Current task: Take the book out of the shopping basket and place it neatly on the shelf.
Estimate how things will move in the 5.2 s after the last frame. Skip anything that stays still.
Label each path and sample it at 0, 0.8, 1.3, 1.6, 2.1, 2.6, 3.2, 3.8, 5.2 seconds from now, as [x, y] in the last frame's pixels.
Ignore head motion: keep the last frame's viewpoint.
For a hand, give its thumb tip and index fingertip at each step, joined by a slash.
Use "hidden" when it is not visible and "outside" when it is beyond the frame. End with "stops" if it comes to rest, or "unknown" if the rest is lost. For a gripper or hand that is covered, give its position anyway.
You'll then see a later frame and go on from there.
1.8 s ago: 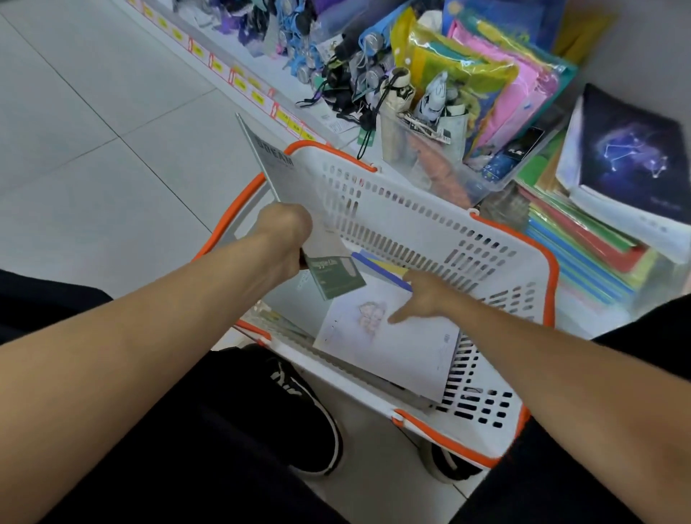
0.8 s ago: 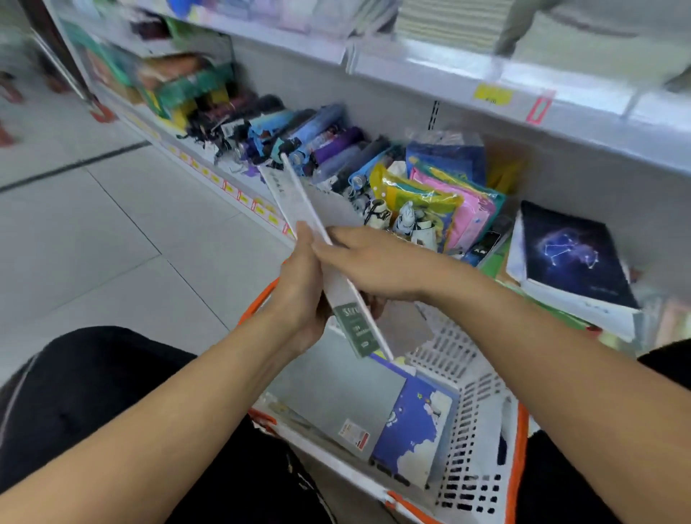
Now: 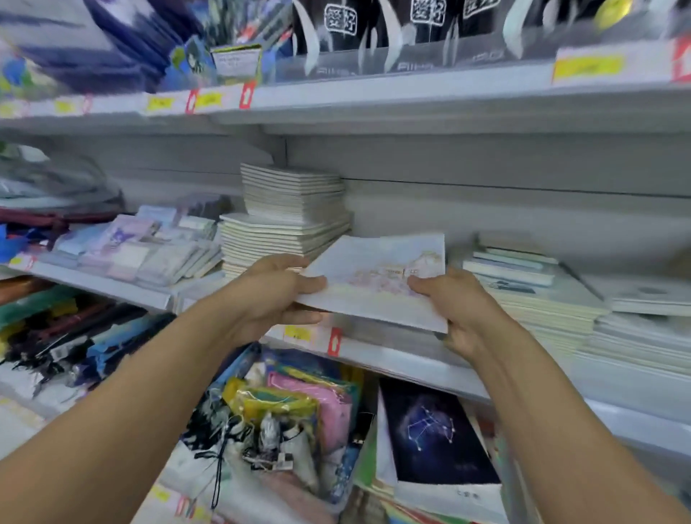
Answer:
white notebook with pink illustration: [378, 279] [379, 255] [380, 256] [381, 256] [363, 262] stops
gray notebook with barcode sticker: hidden hidden hidden hidden hidden outside outside outside [204, 363]
blue astronaut notebook: outside outside outside outside outside outside outside outside [220, 319]
left hand: [327, 279]/[317, 268] [357, 283]/[346, 266] [344, 275]/[333, 251] [344, 273]/[333, 250] [330, 267]/[318, 249] outside outside outside [209, 265]/[212, 288]
right hand: [404, 285]/[401, 273] [393, 284]/[412, 284] [407, 282]/[414, 290] [409, 288]/[416, 290] [383, 256]/[385, 256] outside outside outside [312, 355]/[297, 350]

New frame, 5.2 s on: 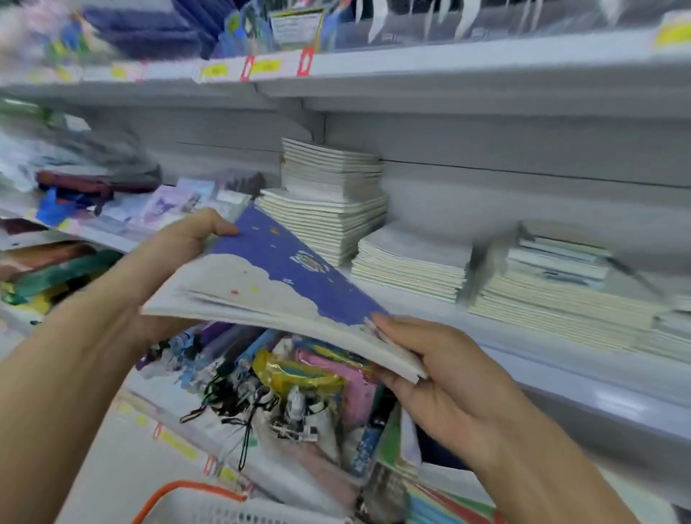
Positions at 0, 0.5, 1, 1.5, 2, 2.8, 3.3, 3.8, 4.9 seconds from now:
blue astronaut notebook: [286, 281] [434, 238] [427, 236] [423, 237] stops
white notebook with mountain picture: hidden hidden hidden hidden outside outside outside outside [239, 395]
yellow notebook: outside outside outside outside outside outside outside outside [272, 280]
left hand: [267, 231]/[271, 253] [402, 231]/[388, 238] [402, 253]/[390, 233] [395, 253]/[375, 225] [259, 438]/[250, 448] outside outside outside/[109, 517] [163, 209]/[219, 250]
right hand: [369, 325]/[351, 321] [451, 239]/[462, 235] [449, 267]/[459, 267] [449, 277]/[455, 270] [260, 417]/[283, 441] outside outside outside [347, 317]/[334, 287]

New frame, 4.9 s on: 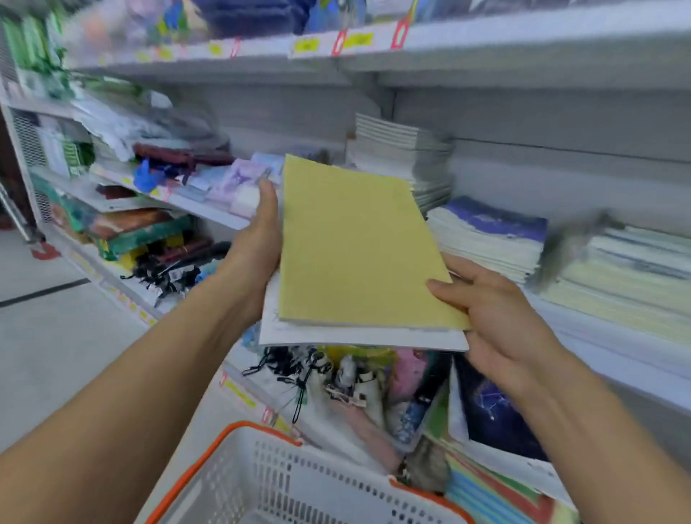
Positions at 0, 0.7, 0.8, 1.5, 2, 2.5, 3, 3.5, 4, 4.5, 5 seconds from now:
white notebook with mountain picture: [356, 335] [518, 231] [519, 235] hidden hidden hidden hidden hidden hidden hidden hidden
yellow notebook: [362, 246] [505, 215] [506, 218] [500, 214] [495, 214] hidden hidden hidden hidden hidden hidden
plain blue-backed notebook: hidden hidden hidden hidden hidden outside outside outside [215, 513] [198, 505] [174, 460]
white notebook with small tan drawings: hidden hidden hidden hidden hidden outside outside outside outside outside [310, 446]
left hand: [269, 177]/[310, 217] [482, 232]/[452, 211] [475, 241]/[461, 217] [469, 223]/[438, 200] [428, 225]/[419, 194] outside outside outside [215, 488]/[194, 506] [199, 481]/[186, 492] [182, 422]/[180, 424]
right hand: [426, 287]/[414, 259] [500, 250]/[519, 232] [502, 251]/[525, 242] [536, 255]/[536, 260] [523, 233]/[542, 216] outside outside outside outside outside [346, 460]/[339, 432]

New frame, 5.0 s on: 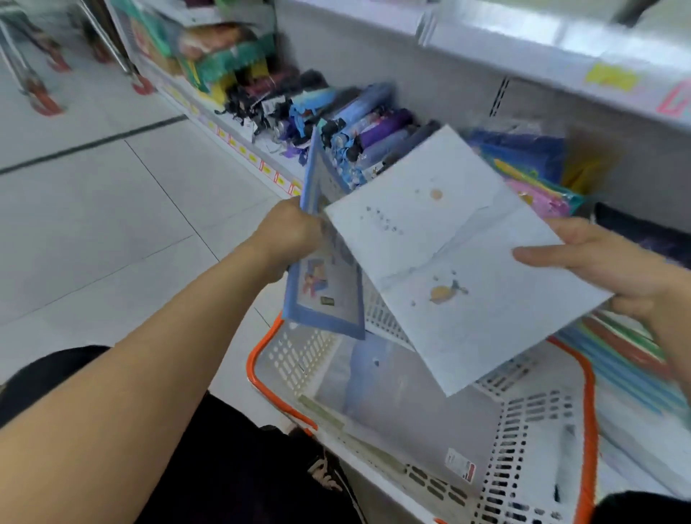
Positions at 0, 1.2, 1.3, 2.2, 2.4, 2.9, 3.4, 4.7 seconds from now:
white notebook with small tan drawings: [462, 257] outside outside outside hidden hidden hidden hidden
mauve-gray notebook: [432, 416] [432, 416] [432, 416] [432, 416] [432, 416] [419, 407] [437, 417] [339, 300]
pale blue cloud notebook: [365, 373] [365, 373] [365, 373] [365, 373] [365, 373] [365, 373] [365, 373] [401, 336]
left hand: [324, 222]/[320, 224] outside outside outside [446, 240]/[442, 245] [346, 374]/[341, 374] [417, 348]/[410, 387] [323, 308]/[330, 326]
right hand: [518, 269]/[491, 250] outside outside outside [494, 170]/[506, 202] [439, 439]/[460, 380] [409, 388]/[409, 385] [420, 318]/[419, 316]

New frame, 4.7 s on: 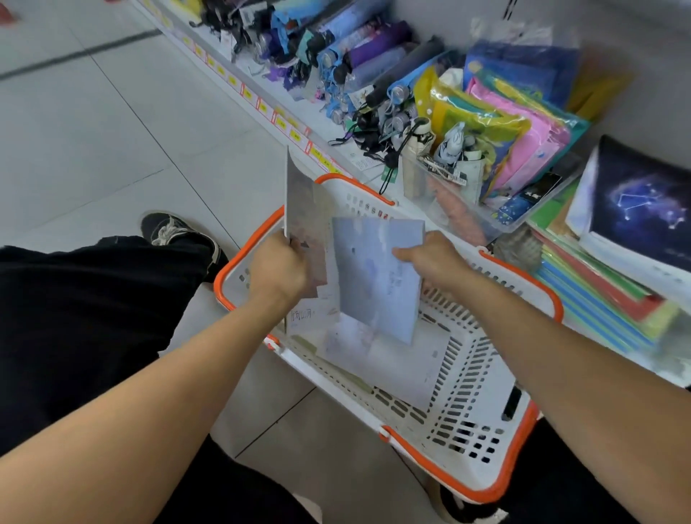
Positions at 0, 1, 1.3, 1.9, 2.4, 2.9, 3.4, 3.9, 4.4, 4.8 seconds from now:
pale blue cloud notebook: [378, 272] outside outside outside hidden hidden hidden hidden hidden hidden
white notebook with lavender illustration: [387, 357] [387, 357] [387, 357] [387, 357] [387, 357] [378, 356] [333, 242] [315, 230] [307, 233] [299, 215]
white notebook with green spine: [313, 322] [313, 322] [313, 322] [313, 322] [313, 322] [313, 322] [313, 322] [342, 327] [346, 329] [434, 198]
left hand: [288, 235]/[296, 253] outside outside outside [423, 199]/[418, 211] [327, 290]/[319, 295] [366, 239]/[383, 261] [294, 246]/[291, 264] [293, 246]/[292, 256] [281, 224]/[292, 225]
right hand: [394, 250]/[393, 249] outside outside outside [429, 186]/[445, 208] [410, 369]/[436, 318] [347, 281]/[348, 281] [378, 345]/[400, 310] [369, 328]/[388, 315] [485, 184]/[475, 179]

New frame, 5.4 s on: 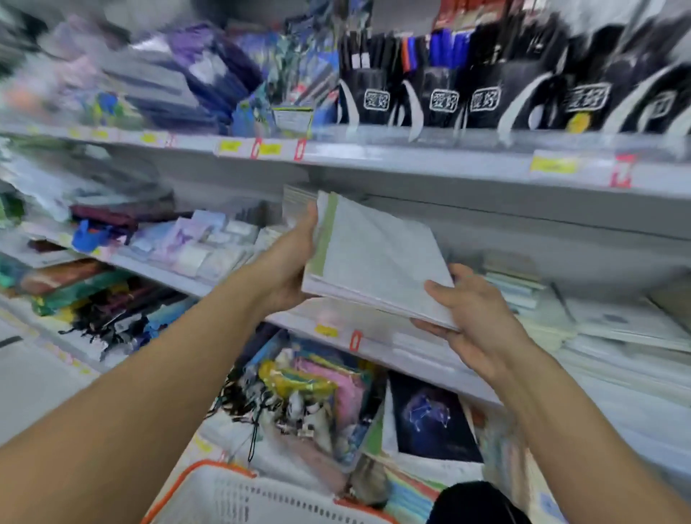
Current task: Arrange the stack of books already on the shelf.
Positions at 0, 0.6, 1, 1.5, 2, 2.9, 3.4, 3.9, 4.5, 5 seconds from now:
white notebook with green spine: [378, 257] [401, 248] stops
stack of cream-edged notebooks: [388, 295] [388, 295] [404, 299] [400, 296] [398, 295] [385, 292] [384, 293] [383, 295] [388, 291] [390, 293]
left hand: [321, 208]/[358, 236] [374, 261]/[359, 246] [363, 243]/[356, 245] [359, 245]/[348, 253] [358, 246]/[349, 248] [358, 306]/[355, 286] [365, 303]/[350, 287] [360, 312]/[362, 292] [367, 310]/[355, 286] [361, 303]/[355, 289]
right hand: [424, 284]/[422, 267] [424, 267]/[437, 274] [453, 233]/[423, 253] [457, 232]/[424, 252] [456, 247]/[423, 261] [425, 323]/[416, 311] [414, 309]/[415, 301] [408, 317]/[411, 314] [403, 312]/[411, 307] [412, 315]/[402, 316]

